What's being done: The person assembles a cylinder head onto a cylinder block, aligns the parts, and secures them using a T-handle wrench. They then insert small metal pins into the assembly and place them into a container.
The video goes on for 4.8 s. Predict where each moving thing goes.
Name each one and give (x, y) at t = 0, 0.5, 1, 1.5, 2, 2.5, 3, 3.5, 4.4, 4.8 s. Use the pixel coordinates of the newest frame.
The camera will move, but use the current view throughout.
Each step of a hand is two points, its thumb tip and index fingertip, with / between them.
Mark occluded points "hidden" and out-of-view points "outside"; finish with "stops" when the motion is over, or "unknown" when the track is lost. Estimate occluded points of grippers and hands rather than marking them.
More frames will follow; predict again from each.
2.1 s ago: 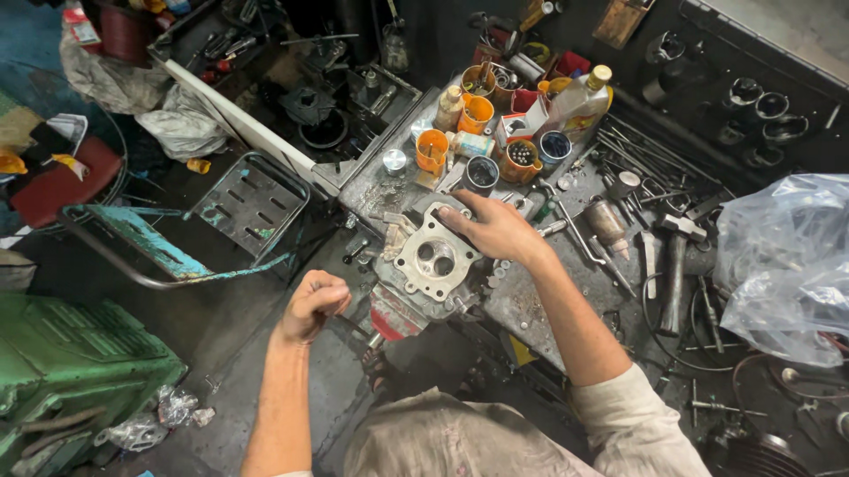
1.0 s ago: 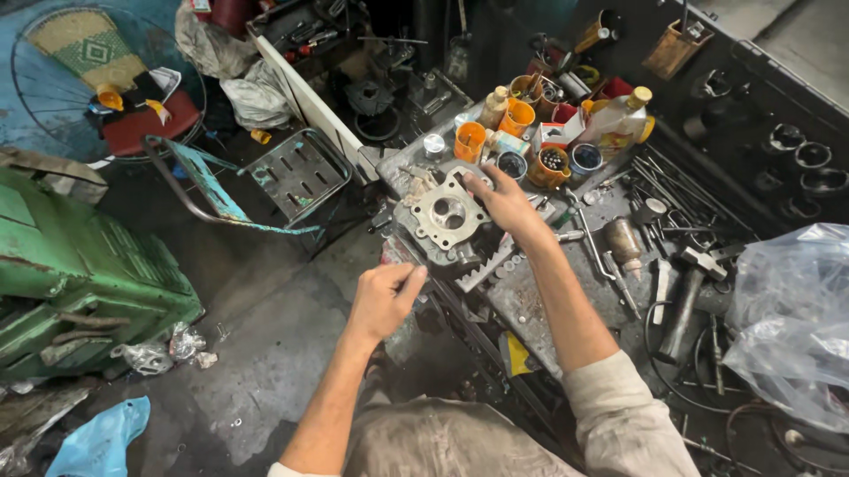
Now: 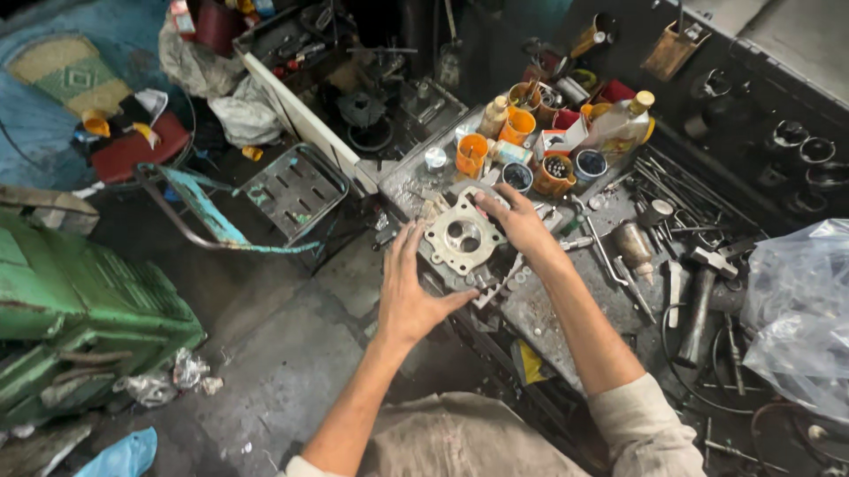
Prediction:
left hand: (473, 293)/(413, 221) (385, 281)/(375, 255) (397, 312)/(411, 315) (424, 360)/(427, 348) (451, 381)/(465, 375) (367, 304)/(365, 310) (414, 327)/(431, 330) (390, 299)/(403, 302) (365, 263)/(372, 268) (363, 259)/(362, 267)
right hand: (478, 195)/(489, 185) (477, 198)/(480, 197) (474, 195)/(479, 186) (471, 193)/(477, 184) (470, 194)/(483, 180) (471, 195)/(478, 188) (472, 198)/(476, 194) (474, 200)/(478, 200) stops

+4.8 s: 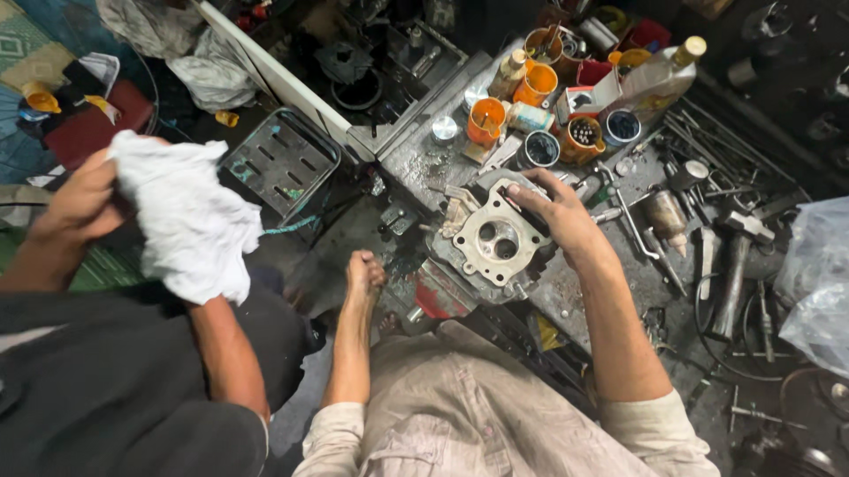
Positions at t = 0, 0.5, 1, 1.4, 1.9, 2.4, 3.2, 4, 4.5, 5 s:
steel vise T-handle rod: hidden (389, 302) (386, 300) (381, 285) (374, 273) stops
left hand: (370, 244)/(370, 254) (358, 240)/(366, 248) (350, 238)/(350, 254) (368, 233)/(355, 212) (460, 307)/(417, 247) (454, 306)/(421, 253) (469, 278)/(432, 227) (461, 262)/(426, 215) (447, 268)/(430, 227) (424, 265)/(424, 246)
right hand: (511, 193)/(510, 184) (509, 198)/(508, 183) (508, 198)/(511, 183) (522, 197)/(511, 188) (542, 211)/(527, 205) (548, 222)/(542, 230) (551, 210)/(552, 224) (566, 288)/(577, 278) (485, 311)/(557, 254) (480, 317)/(554, 260)

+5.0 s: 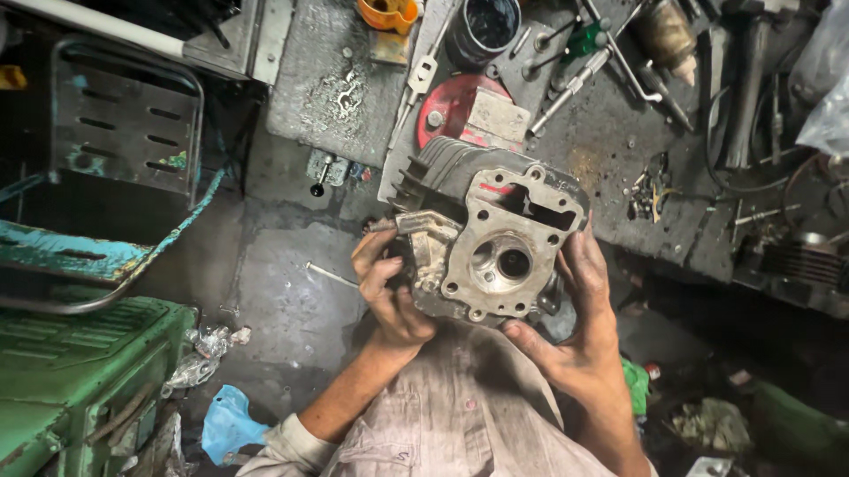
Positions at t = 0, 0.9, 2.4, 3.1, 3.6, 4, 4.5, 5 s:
aluminium cylinder head: (494, 238) (487, 240) (513, 241) (509, 236) (509, 236) (509, 236) (505, 220) (503, 227)
steel engine valve: hidden hidden hidden (550, 49) (733, 128) (640, 180) (624, 193) (628, 193)
left hand: (405, 284)/(393, 258) (446, 307)/(391, 240) (385, 273)/(346, 254) (494, 334)/(475, 311) (445, 324)/(441, 311) (501, 284)/(479, 258) (564, 298)/(513, 239) (522, 296)/(482, 282)
right hand: (502, 327)/(578, 234) (487, 305)/(510, 260) (620, 82)/(612, 65) (541, 48)/(535, 36) (750, 110)/(764, 45) (645, 172)/(663, 130) (633, 177)/(654, 148) (637, 177)/(654, 147)

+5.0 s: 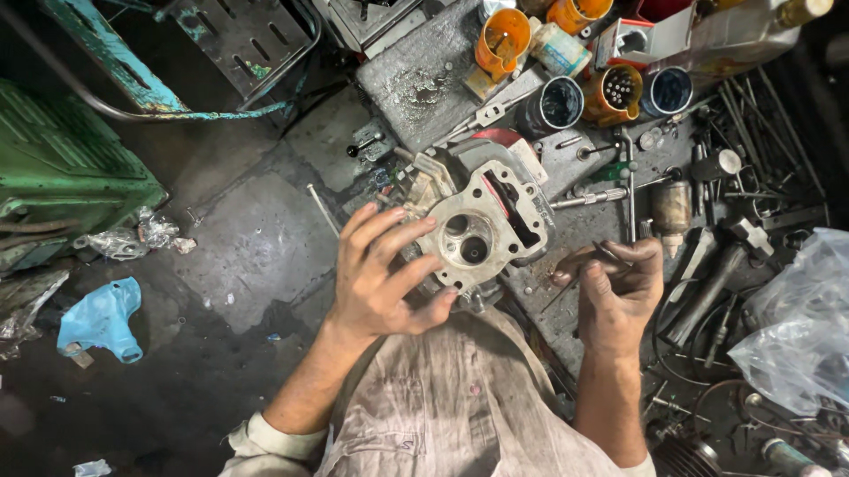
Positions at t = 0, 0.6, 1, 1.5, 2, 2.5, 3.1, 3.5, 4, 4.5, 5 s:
steel engine valve: (578, 276) (591, 293) (589, 296) (575, 286) (532, 254) (483, 261) (480, 248) (475, 245) stops
left hand: (454, 293)/(432, 263) (463, 279)/(455, 246) (462, 277)/(449, 245) (439, 299)/(388, 235) (477, 322)/(393, 232) (479, 333)/(410, 241) (482, 313)/(414, 230) (422, 310)/(413, 288) (427, 277)/(451, 245) (421, 272)/(454, 234) (423, 264)/(467, 236)
right hand: (591, 265)/(615, 253) (600, 281)/(625, 271) (597, 283)/(618, 274) (590, 285)/(611, 267) (522, 251)/(553, 244) (487, 255)/(488, 247) (489, 281)/(474, 249) (486, 282)/(471, 243) (486, 279)/(474, 239) (486, 281)/(471, 233) (490, 284)/(476, 239)

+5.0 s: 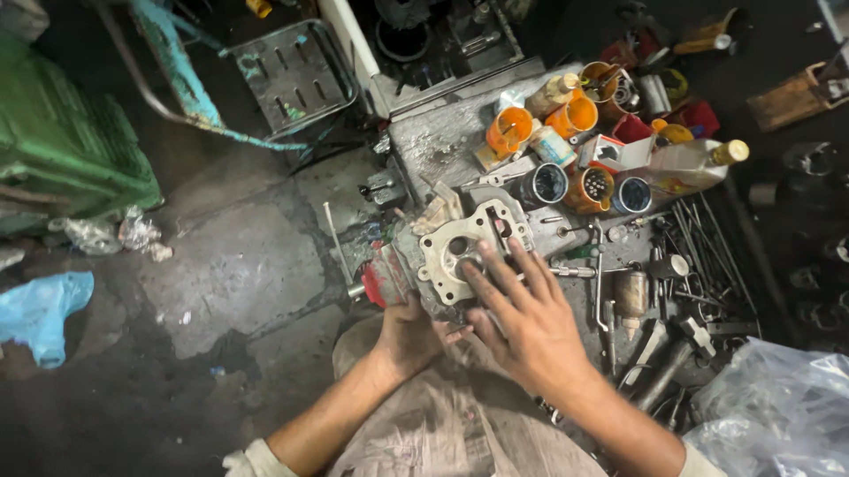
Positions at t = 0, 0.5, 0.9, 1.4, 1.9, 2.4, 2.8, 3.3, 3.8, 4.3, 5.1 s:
steel engine valve: (468, 269) hidden hidden hidden hidden hidden hidden hidden (435, 293) (438, 290) (464, 285)
left hand: (412, 292)/(454, 276) (405, 294)/(448, 269) (414, 312)/(435, 277) (326, 401)/(329, 370) (426, 378)/(436, 356) (312, 313)/(325, 305) (450, 230)/(446, 235) (407, 277)/(405, 274) (429, 287)/(429, 276) (434, 282)/(435, 274) (462, 280)/(459, 264)
right hand: (473, 309)/(468, 265) (464, 285)/(456, 254) (829, 136)/(823, 110) (543, 383)/(538, 373) (481, 393)/(482, 376) (477, 411)/(471, 388) (457, 427)/(454, 423) (606, 306)/(607, 289) (630, 230)/(636, 216) (618, 226)/(632, 213) (613, 225)/(622, 223)

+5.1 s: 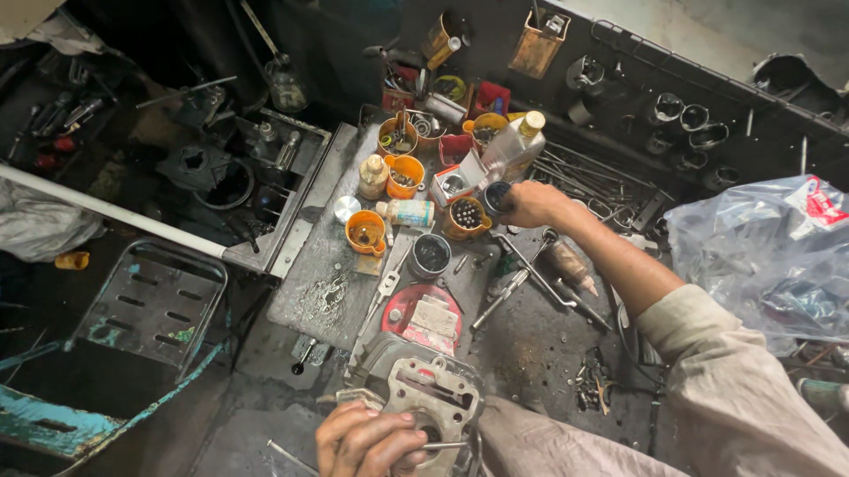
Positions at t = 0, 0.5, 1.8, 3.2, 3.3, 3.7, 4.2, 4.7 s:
steel engine valve: (435, 447) (439, 441) (428, 410) (468, 403) (465, 402) (448, 394) (474, 414) (457, 411)
left hand: (430, 440)/(415, 432) (433, 431)/(420, 429) (398, 423)/(404, 419) (484, 463)/(469, 476) (480, 460)/(463, 475) (459, 435)/(435, 465) (488, 443)/(429, 460) (466, 442)/(413, 458)
right hand: (502, 223)/(507, 213) (499, 221)/(510, 209) (531, 167)/(526, 152) (527, 424)/(485, 334) (520, 426)/(481, 330) (471, 434)/(473, 340) (519, 398)/(481, 293) (466, 389)/(449, 349)

